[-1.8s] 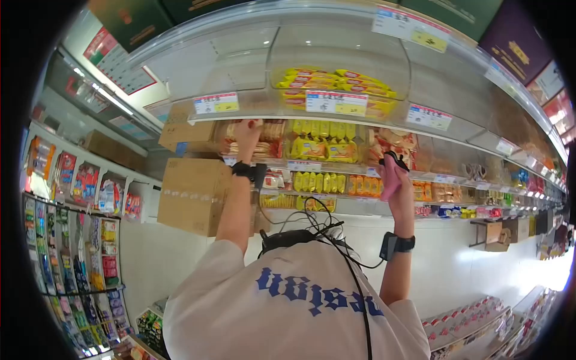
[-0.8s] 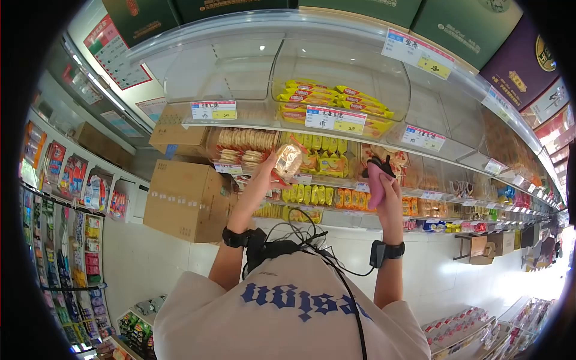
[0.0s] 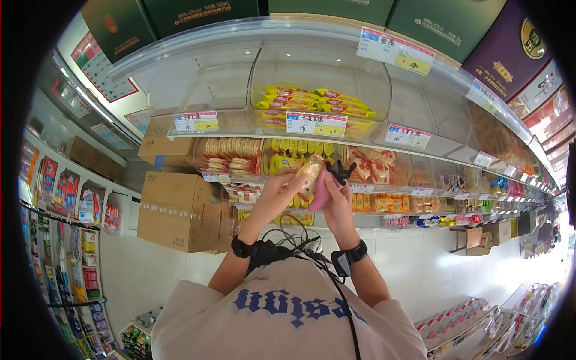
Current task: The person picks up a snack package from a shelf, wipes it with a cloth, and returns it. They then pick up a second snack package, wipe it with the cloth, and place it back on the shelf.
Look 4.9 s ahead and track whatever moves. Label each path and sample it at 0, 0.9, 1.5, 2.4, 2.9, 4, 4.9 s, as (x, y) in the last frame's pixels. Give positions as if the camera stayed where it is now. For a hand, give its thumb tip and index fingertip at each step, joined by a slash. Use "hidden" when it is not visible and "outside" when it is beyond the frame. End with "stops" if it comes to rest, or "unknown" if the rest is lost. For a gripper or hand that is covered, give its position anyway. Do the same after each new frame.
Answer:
pink cloth with black trim: (326, 184) (322, 186) (331, 187) (316, 188) (315, 193) (332, 189) (327, 195)
round rice cracker packet: (309, 175) (304, 194) (306, 196) (303, 176) (295, 180) (307, 183) (302, 187)
left hand: (304, 179)/(305, 182) (314, 188)/(313, 176) (309, 186)/(303, 176) (301, 177)/(302, 164) (294, 175)/(295, 169) (299, 185)/(300, 177) (298, 181)/(294, 168)
right hand: (330, 176)/(326, 171) (326, 177)/(319, 176) (330, 180)/(329, 173) (309, 191)/(310, 183) (307, 193)/(309, 186) (329, 181)/(324, 179) (322, 192)/(322, 194)

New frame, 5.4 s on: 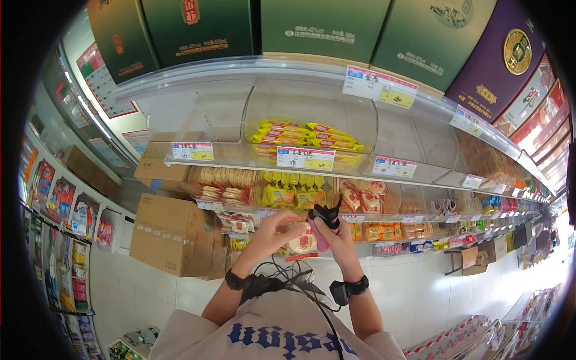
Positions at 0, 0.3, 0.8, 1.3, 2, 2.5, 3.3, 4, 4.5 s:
pink cloth with black trim: (323, 224) (336, 221) (353, 224) (368, 206) (376, 228) (372, 240) (381, 262) stops
round rice cracker packet: (301, 239) (311, 235) (329, 220) (353, 191) hidden hidden hidden hidden hidden
left hand: (301, 230)/(299, 220) (312, 237)/(307, 220) (306, 220)/(306, 215) (240, 192)/(246, 201) (243, 156)/(236, 148) (260, 152)/(254, 144) (260, 144)/(254, 136) (255, 142)/(250, 134) (254, 142)/(248, 134)
right hand: (318, 220)/(317, 219) (326, 217)/(327, 215) (345, 221)/(346, 217) (376, 194)/(372, 190) (386, 218)/(380, 206) (383, 231)/(376, 219) (396, 253)/(391, 240) stops

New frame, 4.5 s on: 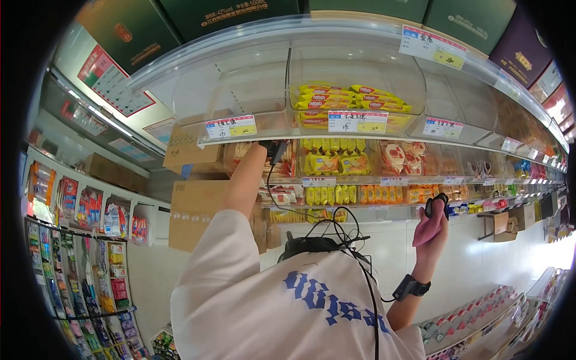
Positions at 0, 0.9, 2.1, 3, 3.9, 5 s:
pink cloth with black trim: (429, 221) (406, 202) (360, 188) (372, 183) (355, 178) (368, 190)
round rice cracker packet: hidden (251, 151) (331, 190) (350, 184) (341, 176) (344, 183)
left hand: (289, 112)/(281, 104) (258, 149)/(242, 133) (335, 193)/(332, 176) (356, 188)/(351, 175) (348, 177)/(348, 167) (332, 172)/(329, 167)
right hand: (445, 213)/(438, 200) (420, 191)/(408, 182) (348, 191)/(348, 185) (384, 167)/(369, 172) (349, 188)/(350, 168) (365, 180)/(361, 173)

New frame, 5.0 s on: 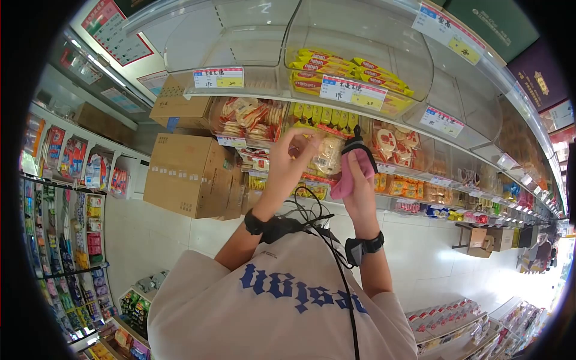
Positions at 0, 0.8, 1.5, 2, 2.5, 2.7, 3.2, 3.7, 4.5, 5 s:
pink cloth with black trim: (351, 168) (343, 156) (346, 165) (370, 163) (360, 183) (381, 172) (402, 170) (394, 173) (361, 164) (347, 161)
round rice cracker packet: (328, 156) (324, 148) (328, 141) (333, 146) (334, 178) (358, 157) (386, 141) stops
round rice cracker packet: hidden hidden hidden hidden hidden hidden hidden (248, 105) (285, 132) (324, 147)
left hand: (316, 141)/(315, 135) (315, 140)/(319, 134) (307, 137)/(316, 138) (311, 142)/(317, 142) (329, 157)/(328, 160) (317, 150)/(318, 154) (252, 124)/(259, 126) (256, 112)/(240, 100) (276, 133)/(279, 119) (320, 153)/(322, 132)
right hand: (350, 157)/(347, 149) (334, 157)/(340, 145) (345, 157)/(340, 154) (371, 155)/(365, 155) (348, 182)/(347, 182) (372, 165)/(371, 165) (411, 155)/(407, 153) (396, 169)/(397, 158) (369, 159)/(364, 151) (342, 156)/(334, 151)

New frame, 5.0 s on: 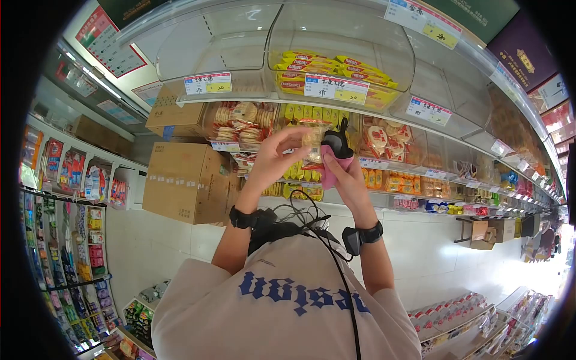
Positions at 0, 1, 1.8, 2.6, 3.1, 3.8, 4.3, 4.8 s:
pink cloth with black trim: (336, 157) (346, 151) (354, 156) (331, 154) (350, 158) (344, 162) (364, 160) (369, 164)
round rice cracker packet: (312, 144) (325, 143) (326, 159) (321, 139) (324, 155) (323, 150) (327, 159) (338, 167)
left hand: (308, 151)/(309, 130) (330, 151)/(326, 130) (324, 152)/(321, 145) (314, 136)/(323, 143) (312, 140)/(319, 143) (320, 146)/(323, 140) (323, 153)/(320, 142) (336, 162)/(333, 154)
right hand: (330, 152)/(323, 148) (347, 151)/(343, 148) (362, 145)/(356, 140) (326, 163)/(334, 134) (341, 158)/(341, 151) (340, 156)/(339, 152) (370, 152)/(363, 150) (358, 158)/(361, 157)

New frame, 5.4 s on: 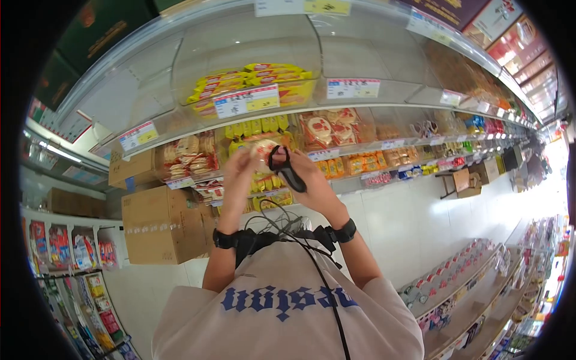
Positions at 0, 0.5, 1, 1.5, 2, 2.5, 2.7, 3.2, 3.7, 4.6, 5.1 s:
pink cloth with black trim: (287, 168) (314, 167) (336, 156) (326, 166) (282, 163) (294, 158) (304, 152) (281, 163) (274, 165) (285, 167) (290, 166)
round rice cracker packet: (264, 156) (289, 148) (313, 128) stops
round rice cracker packet: hidden hidden hidden (190, 149) (252, 166) (268, 168) (273, 151) (257, 161) (256, 147) (259, 163) (253, 153)
left hand: (258, 156)/(258, 149) (256, 159)/(257, 153) (182, 158)/(181, 150) (195, 150)/(185, 146) (255, 171)/(251, 158) (271, 176)/(261, 160) (267, 168)/(254, 145) (263, 169)/(260, 152) (248, 154)/(245, 148) (237, 156)/(252, 156) (247, 160)/(249, 151)
right hand: (286, 176)/(286, 162) (302, 162)/(307, 154) (335, 149)/(334, 142) (328, 157)/(325, 150) (296, 151)/(276, 146) (292, 148)/(286, 150) (301, 142)/(295, 143) (275, 158)/(271, 155) (269, 165)/(269, 154) (279, 156)/(278, 164) (295, 148)/(286, 156)

